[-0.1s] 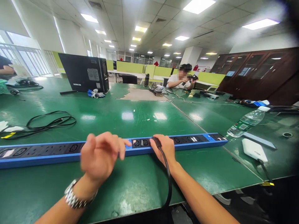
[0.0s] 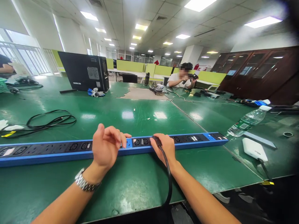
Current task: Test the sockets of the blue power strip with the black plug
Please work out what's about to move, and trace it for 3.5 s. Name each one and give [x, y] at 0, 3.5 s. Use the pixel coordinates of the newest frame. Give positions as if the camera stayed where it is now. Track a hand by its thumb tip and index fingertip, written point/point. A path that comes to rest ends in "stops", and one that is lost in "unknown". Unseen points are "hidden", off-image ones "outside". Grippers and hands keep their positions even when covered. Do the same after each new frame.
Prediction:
black plug with cord: [157, 141] [197, 132]
left hand: [106, 127]/[121, 143] [100, 118]/[111, 136]
right hand: [152, 139]/[153, 137] [201, 128]/[197, 129]

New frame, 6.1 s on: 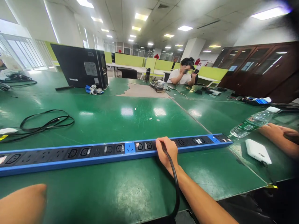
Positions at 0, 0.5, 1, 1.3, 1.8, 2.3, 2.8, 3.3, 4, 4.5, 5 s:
black plug with cord: [164, 146] [157, 138] [135, 143] [132, 149] [132, 148] [133, 148] [130, 149] [102, 134] [90, 145] [95, 151] [96, 150]
right hand: [157, 140]/[156, 142] [161, 131]/[159, 135] [129, 140]/[130, 142] [128, 151]/[130, 143] [136, 148]/[132, 140] [142, 142]/[137, 142] [140, 142]/[136, 143] [136, 144]/[134, 141] stops

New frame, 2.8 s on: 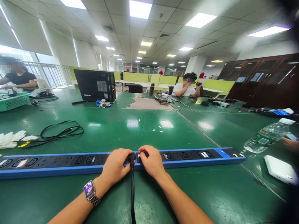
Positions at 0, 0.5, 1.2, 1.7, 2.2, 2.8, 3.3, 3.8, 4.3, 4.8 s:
black plug with cord: [132, 159] [107, 142] [96, 152] [99, 159] stops
left hand: [128, 161]/[133, 154] [108, 145]/[105, 138] [102, 151]/[103, 152] [107, 165]/[109, 156] [110, 161]/[110, 153] stops
right hand: [142, 153]/[138, 153] [138, 154]/[136, 152] stops

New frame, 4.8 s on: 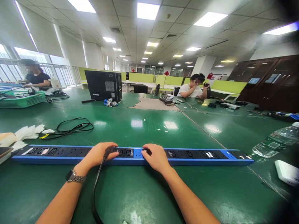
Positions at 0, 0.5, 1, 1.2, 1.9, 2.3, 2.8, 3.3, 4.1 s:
black plug with cord: [110, 151] [113, 149] [136, 149] [137, 149] [139, 154] [141, 150] [170, 141] [169, 150] [168, 151]
left hand: [119, 153]/[118, 148] [124, 148]/[123, 145] [144, 147]/[141, 148] [144, 149]/[140, 149] [143, 159]/[140, 141] [139, 158]/[139, 138] [146, 163]/[140, 139] stops
right hand: [143, 151]/[142, 149] [143, 150]/[142, 149] [149, 142]/[147, 145] [149, 141]/[147, 145] [145, 155]/[140, 147] [140, 152]/[139, 145] [171, 141]/[167, 138] [165, 147]/[163, 147] [164, 149]/[164, 146]

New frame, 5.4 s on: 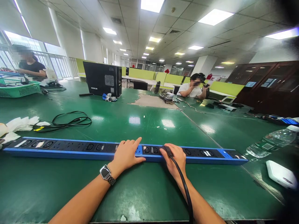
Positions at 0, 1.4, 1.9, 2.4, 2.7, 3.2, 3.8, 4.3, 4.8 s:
black plug with cord: [167, 151] [151, 161] [136, 151] [105, 141] [107, 145] [109, 151] [135, 145] [136, 144] [139, 150]
left hand: [145, 159]/[141, 139] [154, 165]/[153, 156] [140, 149]/[139, 149] [110, 139]/[110, 137] [113, 143]/[115, 141] [113, 153]/[117, 143] [138, 146]/[138, 143] [139, 146]/[139, 145] [136, 158]/[142, 141]
right hand: [162, 149]/[163, 147] [155, 169]/[153, 153] [164, 179]/[158, 160] [162, 161]/[156, 161] [162, 159]/[156, 162] [162, 159]/[155, 163] [162, 157]/[156, 164] [162, 157]/[156, 163] [147, 159]/[147, 155]

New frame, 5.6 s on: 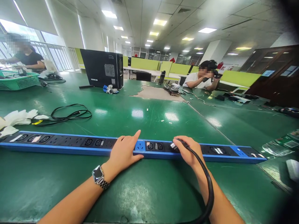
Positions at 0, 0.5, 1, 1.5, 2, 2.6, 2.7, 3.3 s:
black plug with cord: [177, 144] [174, 144] [173, 145] [171, 149] [171, 147] [145, 141] [145, 140] [142, 146]
left hand: [142, 156]/[140, 131] [141, 155]/[141, 134] [142, 154]/[142, 135] [142, 154]/[142, 135] [142, 154]/[142, 135] [141, 153]/[141, 132] [141, 154]/[141, 132] [137, 151]/[141, 133]
right hand: [173, 139]/[172, 141] [169, 143]/[168, 144] [168, 145]/[169, 146] [165, 151]/[169, 141] [166, 149]/[170, 143] [143, 141]/[145, 141] [141, 140]/[144, 141] [139, 146]/[142, 146]

